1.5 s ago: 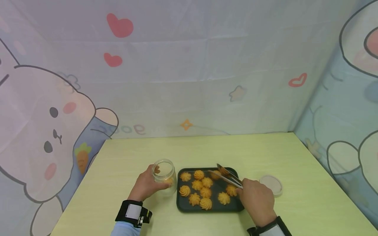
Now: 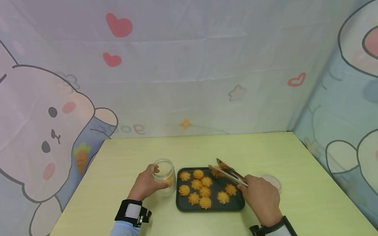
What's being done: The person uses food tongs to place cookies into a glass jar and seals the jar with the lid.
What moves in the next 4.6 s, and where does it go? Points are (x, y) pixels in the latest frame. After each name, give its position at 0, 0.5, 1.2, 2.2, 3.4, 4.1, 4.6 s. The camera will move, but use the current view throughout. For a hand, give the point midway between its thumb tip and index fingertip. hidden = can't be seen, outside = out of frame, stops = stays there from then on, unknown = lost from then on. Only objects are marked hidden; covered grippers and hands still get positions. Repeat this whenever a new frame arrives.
metal food tongs: (231, 174) (228, 170) (223, 166) (184, 163) (190, 163) (212, 165) (229, 171)
golden swirl cookie: (217, 172) (214, 168) (208, 162) (167, 160) hidden hidden hidden
right hand: (242, 181) (240, 176) (235, 172) (201, 171) (206, 171) (223, 172) (239, 177)

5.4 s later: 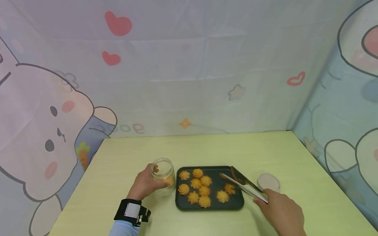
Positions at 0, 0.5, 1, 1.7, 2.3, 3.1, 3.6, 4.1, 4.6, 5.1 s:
metal food tongs: (248, 187) (251, 192) (248, 193) (244, 191) (242, 188) (234, 175) (220, 164) (193, 157) (176, 163) (182, 163)
golden swirl cookie: (230, 189) (230, 189) (230, 189) (230, 188) (228, 185) (217, 172) (203, 161) (177, 156) (162, 163) hidden
right hand: (257, 193) (258, 198) (256, 199) (254, 198) (252, 193) (243, 180) (231, 168) (208, 166) (194, 169) (198, 170)

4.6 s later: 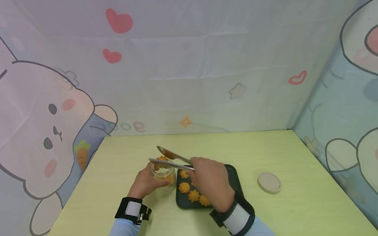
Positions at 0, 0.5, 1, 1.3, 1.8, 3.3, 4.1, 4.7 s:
metal food tongs: (177, 162) (182, 161) (189, 159) (195, 158) (207, 163) (241, 193) (241, 197) (241, 196)
right hand: (195, 168) (199, 169) (205, 168) (210, 168) (220, 172) (250, 199) (251, 205) (251, 204)

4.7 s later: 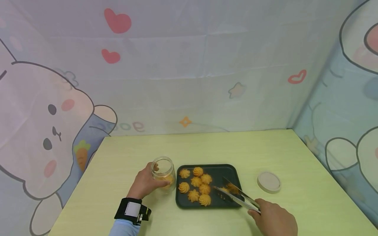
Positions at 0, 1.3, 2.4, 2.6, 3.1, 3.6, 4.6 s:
metal food tongs: (240, 196) (228, 176) (186, 157) (183, 158) (177, 161) (183, 160) (201, 158)
golden swirl cookie: (223, 193) (212, 173) (171, 157) (168, 157) (163, 161) hidden hidden
right hand: (251, 204) (239, 182) (204, 166) (200, 166) (195, 168) (200, 168) (215, 167)

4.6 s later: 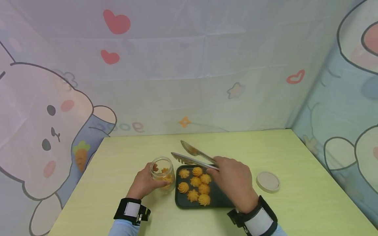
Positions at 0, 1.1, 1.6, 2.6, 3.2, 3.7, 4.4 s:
metal food tongs: (200, 158) (220, 174) (220, 178) (223, 178) (225, 178) stops
golden swirl cookie: (206, 178) (206, 178) (206, 178) (209, 177) (212, 176) stops
right hand: (214, 167) (231, 179) (232, 183) (234, 185) (237, 185) (237, 185) (238, 182)

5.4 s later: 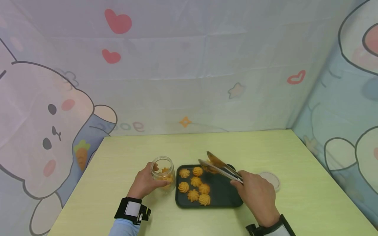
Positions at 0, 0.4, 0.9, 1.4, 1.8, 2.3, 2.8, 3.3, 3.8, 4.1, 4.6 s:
metal food tongs: (224, 170) (220, 165) (203, 158) (184, 160) (181, 161) (191, 161) (200, 161) (208, 166) (217, 179) (220, 184) (224, 192)
golden swirl cookie: (210, 167) (204, 162) (187, 157) (169, 158) hidden hidden hidden hidden hidden hidden hidden
right hand: (235, 175) (231, 170) (217, 167) (202, 168) (198, 167) (206, 169) (214, 169) (220, 172) (229, 183) (231, 188) (234, 196)

